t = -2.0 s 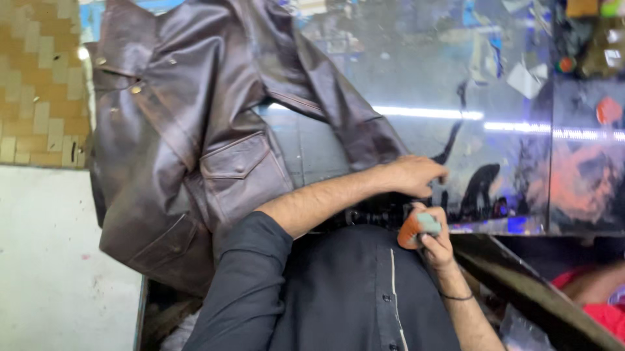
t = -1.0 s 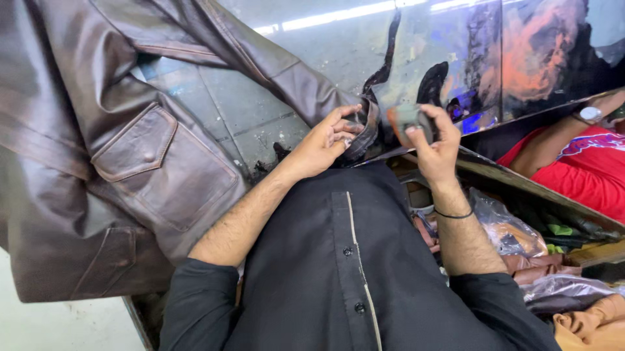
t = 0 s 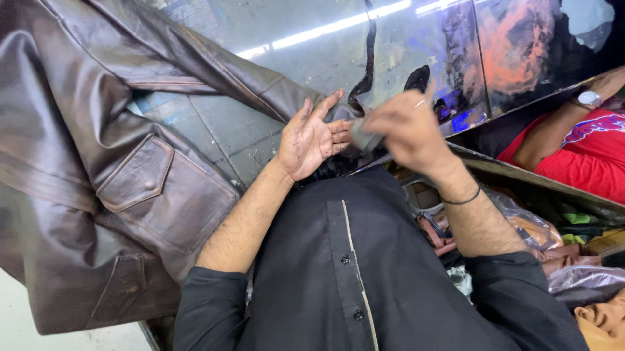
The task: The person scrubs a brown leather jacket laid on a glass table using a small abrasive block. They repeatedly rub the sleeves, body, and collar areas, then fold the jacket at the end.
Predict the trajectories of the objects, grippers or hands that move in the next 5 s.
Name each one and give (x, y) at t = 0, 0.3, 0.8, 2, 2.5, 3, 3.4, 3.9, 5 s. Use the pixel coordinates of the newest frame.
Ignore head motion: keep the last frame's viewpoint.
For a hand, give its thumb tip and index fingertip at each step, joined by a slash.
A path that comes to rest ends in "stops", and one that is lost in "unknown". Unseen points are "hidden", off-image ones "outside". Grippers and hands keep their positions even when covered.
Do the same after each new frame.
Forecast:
brown leather jacket: (78, 156) (78, 162) (75, 170) (66, 162) (68, 164) (69, 160) (63, 148) (144, 158) (145, 142)
small grey and orange abrasive block: (367, 135) (381, 119) (388, 105) (362, 132) (360, 132) (393, 99) (357, 113) (486, 38) outside
left hand: (304, 99)/(342, 92) (306, 89)/(347, 85) (323, 87)/(348, 78) (315, 99)/(338, 86) (306, 90)/(343, 84) (305, 91)/(340, 82) (302, 104)/(327, 88) (315, 156)/(309, 138) (327, 160)/(317, 137)
right hand: (392, 125)/(374, 122) (390, 110)/(376, 115) (405, 101)/(391, 98) (388, 123)/(376, 121) (385, 117)/(369, 115) (392, 110)/(377, 111) (379, 98)/(362, 92) (484, 50)/(496, 26) outside

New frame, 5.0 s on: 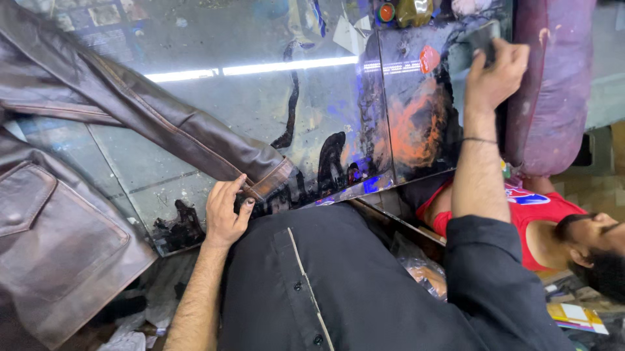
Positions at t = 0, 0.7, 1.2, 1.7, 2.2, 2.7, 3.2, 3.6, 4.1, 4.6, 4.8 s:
brown leather jacket: (29, 171) (42, 181) (43, 165) outside outside outside outside outside outside outside outside
small grey and orange abrasive block: (483, 41) (459, 2) (456, 11) (447, 14) (447, 14) hidden hidden hidden hidden hidden hidden
left hand: (254, 199)/(244, 176) (257, 202)/(247, 179) (258, 198)/(249, 174) (262, 204)/(257, 184) (260, 225)/(258, 189) (219, 208)/(202, 186) (144, 263)/(142, 268) (118, 349)/(112, 342) outside outside outside
right hand: (479, 59)/(493, 44) (459, 15)/(469, 8) (452, 32)/(460, 18) (318, 144)/(305, 133) (306, 174)/(298, 155) (243, 202)/(240, 163) (221, 190)/(229, 178) (192, 216)/(199, 204) (173, 237)/(176, 223) outside outside

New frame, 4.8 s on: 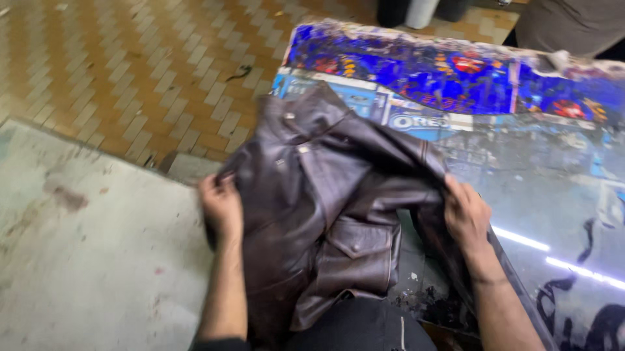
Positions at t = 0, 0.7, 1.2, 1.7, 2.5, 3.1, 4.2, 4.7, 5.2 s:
brown leather jacket: (327, 205) (448, 161) (446, 186) (444, 186) (466, 196) (445, 175) (446, 169) (432, 178) (415, 171)
left hand: (229, 177)/(219, 178) (350, 91)/(352, 55) (335, 190)/(325, 162) (299, 107)/(305, 115) (375, 108)/(375, 111) (393, 247)/(407, 239) (398, 160)/(400, 164) (406, 170)/(403, 150) (375, 173)/(382, 160)
right hand: (449, 197)/(446, 182) (585, 198)/(601, 182) (519, 295)/(538, 283) (575, 348)/(551, 335) outside (487, 265)/(494, 255) (505, 199)/(524, 183) (502, 220)/(515, 203) (478, 235)/(484, 218)

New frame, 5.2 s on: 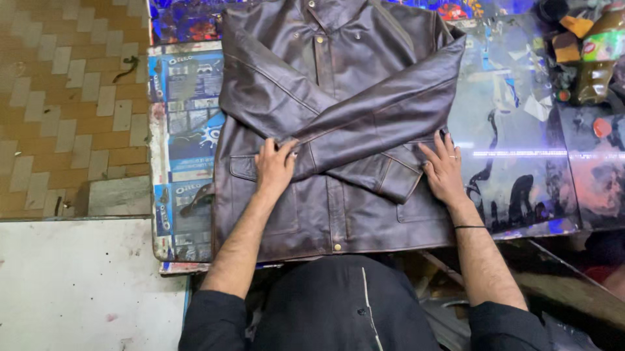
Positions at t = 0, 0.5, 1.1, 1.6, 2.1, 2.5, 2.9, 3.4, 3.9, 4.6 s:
brown leather jacket: (334, 132) (353, 133) (371, 153) (345, 106) (380, 120) (369, 117) (372, 150) (364, 130) (363, 145) (363, 145)
left hand: (292, 156)/(292, 140) (209, 225)/(225, 202) (196, 161)/(195, 148) (226, 85)/(215, 85) (288, 143)/(286, 116) (285, 117)/(269, 89) (263, 117)/(253, 108) (221, 139)/(224, 133) (208, 152)/(198, 133) (206, 154)/(185, 139)
right hand: (426, 166)/(426, 146) (480, 241)/(472, 214) (546, 166)/(545, 152) (463, 72)/(473, 82) (462, 160)/(477, 136) (478, 116)/(497, 92) (482, 106)/(499, 97) (510, 145)/(509, 141) (516, 164)/(522, 157) (475, 166)/(485, 162)

